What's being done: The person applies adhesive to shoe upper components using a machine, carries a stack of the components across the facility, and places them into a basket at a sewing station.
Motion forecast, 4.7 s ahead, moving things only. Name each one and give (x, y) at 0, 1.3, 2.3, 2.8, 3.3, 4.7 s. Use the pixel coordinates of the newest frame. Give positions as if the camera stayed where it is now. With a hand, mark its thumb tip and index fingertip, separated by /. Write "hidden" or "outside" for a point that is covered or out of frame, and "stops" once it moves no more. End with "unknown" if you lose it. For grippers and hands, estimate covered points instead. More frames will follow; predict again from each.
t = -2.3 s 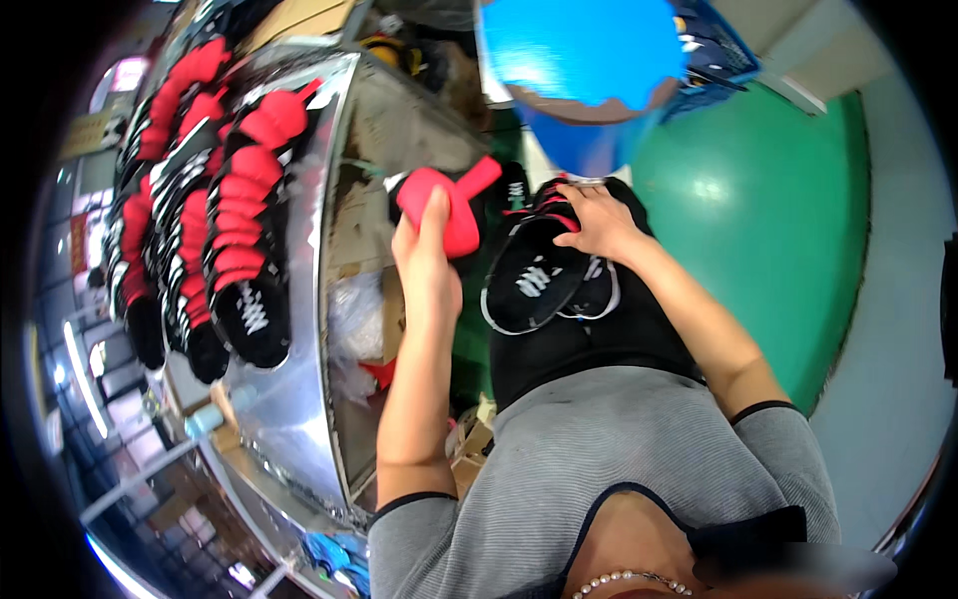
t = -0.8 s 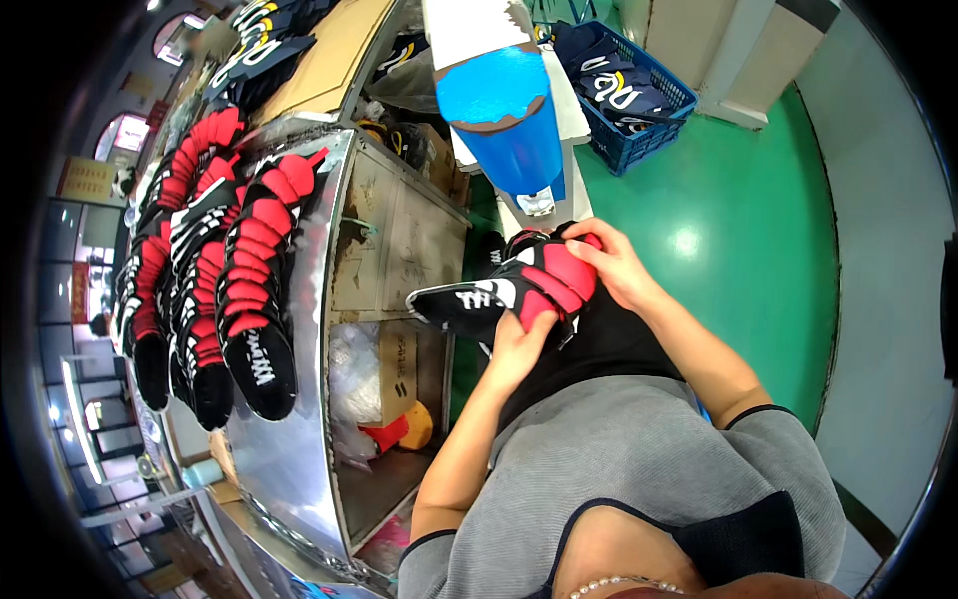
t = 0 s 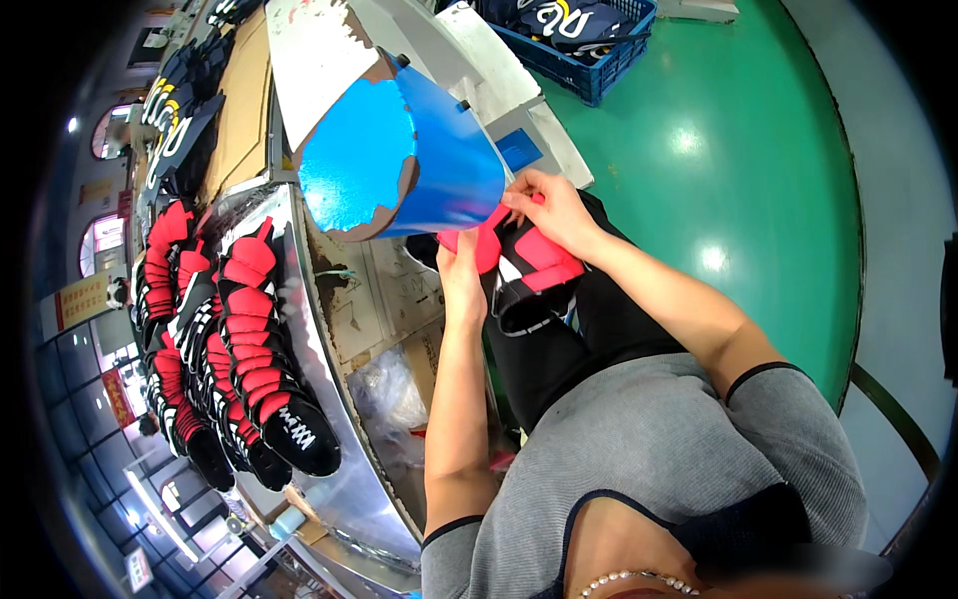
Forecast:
small bunch of black and red shoe uppers: (457, 250) (434, 265) (443, 281) (426, 272) (454, 259) (312, 457)
small bunch of black and red shoe uppers: (536, 277) (536, 277) (536, 277) (536, 277) (536, 277) (551, 298)
left hand: (465, 221)/(467, 208) (474, 229)/(465, 218) (489, 255)/(464, 243) (479, 232)/(444, 218) (413, 227)/(420, 222) (556, 249)/(582, 244)
right hand: (507, 199)/(511, 198) (504, 210)/(508, 210) (506, 222)/(498, 224) (505, 202)/(508, 203) (539, 177)/(543, 187) (585, 270)/(575, 213)

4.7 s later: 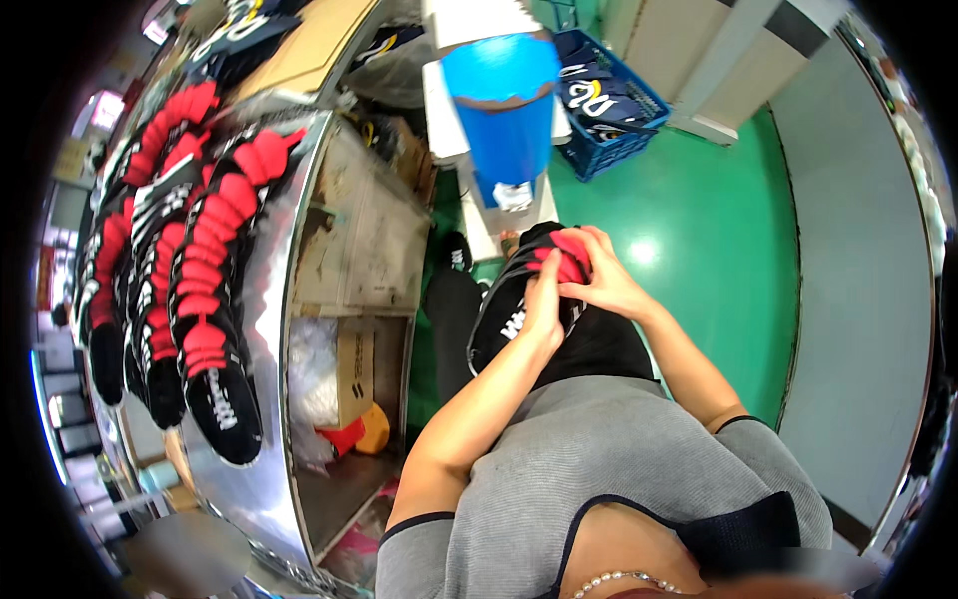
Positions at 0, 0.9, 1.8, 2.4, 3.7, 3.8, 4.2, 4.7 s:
small bunch of black and red shoe uppers: (524, 299) (459, 228) (480, 300) (461, 232) (435, 230) (436, 227) (419, 264) (223, 428)
left hand: (550, 248)/(566, 259) (486, 205)/(496, 219) (531, 267)/(524, 270) (476, 207)/(468, 200) (482, 200)/(469, 187) (473, 198)/(465, 190) (407, 232)/(407, 232) (203, 374)/(203, 392)
right hand: (567, 276)/(571, 229) (519, 213)/(526, 206) (540, 224)/(530, 236) (511, 208)/(515, 209) (519, 189)/(519, 193) (517, 185)/(520, 190) (557, 190)/(551, 198) (522, 329)/(524, 331)

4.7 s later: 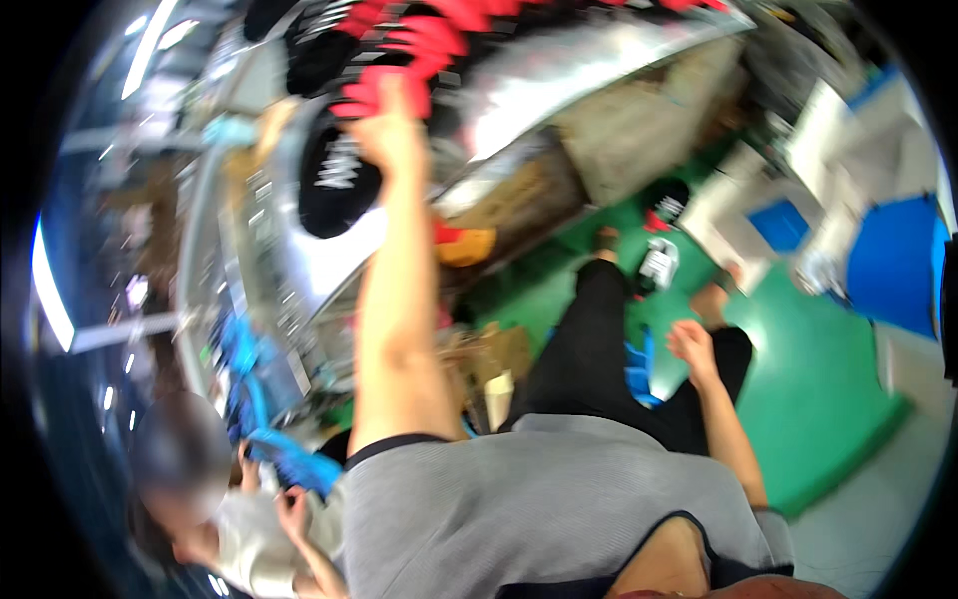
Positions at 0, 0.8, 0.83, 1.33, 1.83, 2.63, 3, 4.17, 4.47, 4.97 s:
small bunch of black and red shoe uppers: (356, 150) hidden hidden hidden hidden (367, 119) stops
black shoe upper with red heel tab: (663, 202) (663, 202) (663, 202) (663, 202) (665, 211) (666, 269) (728, 299) (674, 207) (737, 366) (740, 332)
black and white shoe upper with red heel: (656, 267) (656, 267) (656, 267) (656, 267) (644, 279) (696, 316) (726, 360) (759, 353) (735, 377) (744, 329)
left hand: (390, 83)/(368, 98) (643, 305)/(641, 295) (642, 308)/(639, 296) (621, 330)/(630, 323) (620, 321)/(627, 312) (679, 258)/(678, 247) (723, 285)/(714, 267) (717, 183)/(713, 198) (767, 316)/(757, 328) (760, 377)/(764, 349)
right hand: (676, 328)/(675, 329) (660, 261)/(662, 247) (661, 260)/(662, 246) (643, 243)/(651, 226) (641, 246)/(648, 229) (691, 276)/(707, 257) (747, 320)/(747, 328) (826, 347)/(804, 344) (790, 371)/(793, 355) (792, 380)/(788, 373)

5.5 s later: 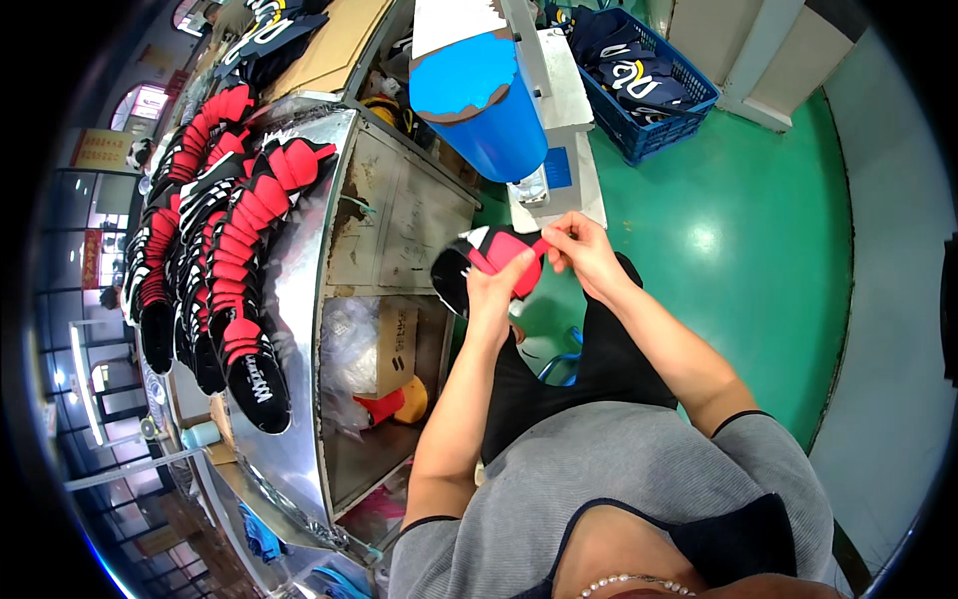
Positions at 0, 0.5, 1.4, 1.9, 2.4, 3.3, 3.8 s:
black shoe upper with red heel tab: (482, 270) (472, 214) (413, 377) (346, 368) (273, 429) (270, 409) (262, 405)
black and white shoe upper with red heel: (497, 261) (489, 213) (425, 372) (367, 367) (276, 419) (260, 400) (257, 390)
left hand: (526, 254)/(520, 255) (495, 188)/(492, 178) (406, 365)/(413, 362) (350, 361)/(355, 362) (255, 379)/(262, 378) (335, 410)/(332, 416) (232, 360)/(250, 359)
right hand: (546, 231)/(548, 235) (534, 184)/(535, 186) (494, 188)/(483, 176) (526, 170)/(528, 162) (410, 259)/(403, 259) (350, 327)/(352, 325) (267, 160)/(297, 126)

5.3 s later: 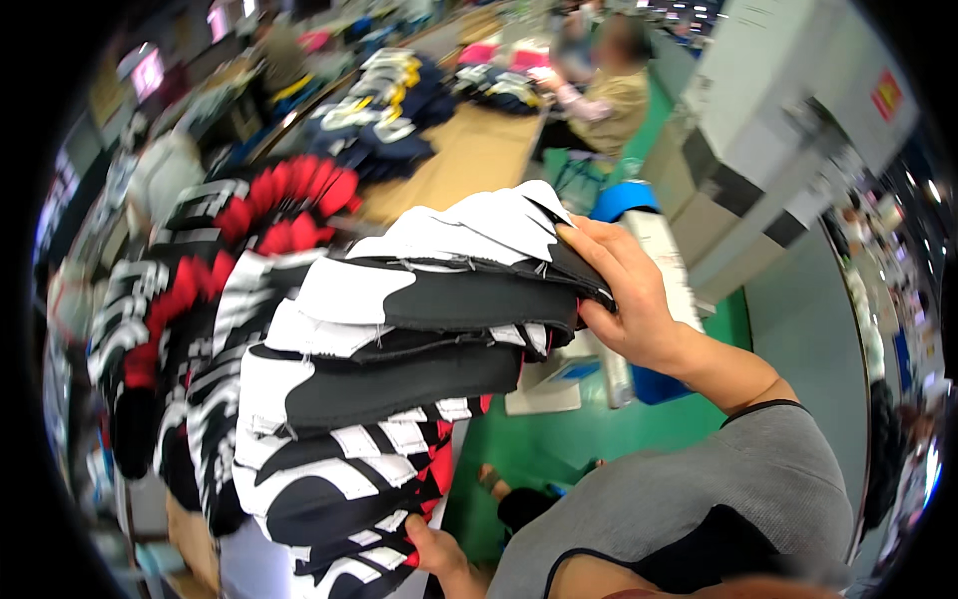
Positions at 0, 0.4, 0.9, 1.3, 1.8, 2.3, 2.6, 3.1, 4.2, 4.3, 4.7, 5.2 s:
long nested stack of black, white and red shoe uppers: (412, 359) (754, 278) (842, 299) (871, 291) (870, 240) (873, 249) (868, 244) (845, 237) (788, 205) (781, 202) (742, 197) (676, 209)
left hand: (411, 514)/(365, 503) (715, 391)/(705, 359) (830, 330)/(828, 311) (859, 303)/(855, 293) (849, 246)/(845, 238) (851, 255)/(846, 249) (848, 253)/(844, 249) (835, 251)/(828, 243) (792, 223)/(785, 219) (787, 222)/(781, 217) (754, 224)/(750, 225) (690, 231)/(685, 234)
right hand: (591, 295)/(568, 231) (837, 336)/(853, 302) (870, 358)/(879, 339) (895, 347)/(901, 333) (887, 272)/(892, 261) (894, 274)/(897, 262) (886, 264)/(890, 254) (864, 264)/(868, 254) (807, 215)/(809, 205) (798, 208)/(800, 199) (753, 187)/(755, 178) (689, 182)/(687, 174)

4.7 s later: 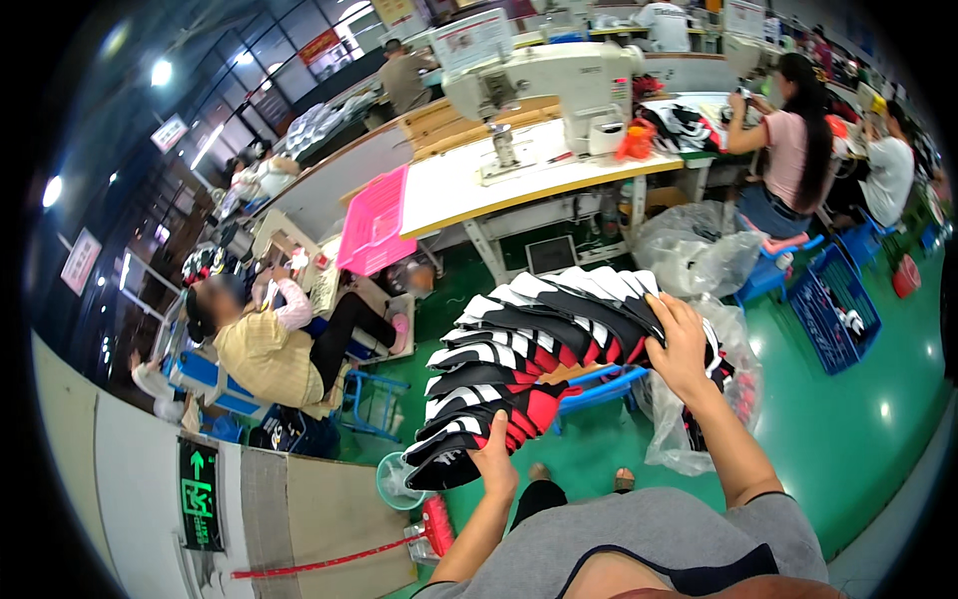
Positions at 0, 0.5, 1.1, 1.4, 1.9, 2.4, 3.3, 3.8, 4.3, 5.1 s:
long nested stack of black, white and red shoe uppers: (539, 332) (440, 310) (447, 332) (438, 291) (430, 279) (422, 289) (436, 335) (437, 333) (435, 332) (430, 297)
pink plastic basket: (376, 223) (376, 223) (376, 223) (376, 223) (376, 223) (376, 223) (376, 223) (376, 223) (394, 273) (390, 271)
left hand: (501, 416)/(474, 402) (441, 358)/(440, 360) (436, 382)/(437, 385) (437, 319)/(438, 323) (437, 301)/(442, 302) (417, 315)/(424, 309) (431, 345)/(437, 352) (430, 348)/(411, 344) (419, 373)/(418, 375) (422, 379)/(416, 375)
right hand: (655, 338)/(654, 298) (500, 287)/(493, 268) (480, 316)/(473, 301) (457, 278)/(453, 270) (442, 271)/(440, 267) (442, 270)/(441, 268) (427, 311)/(427, 310) (431, 306)/(433, 304) (430, 308)/(430, 306) (452, 265)/(448, 260)

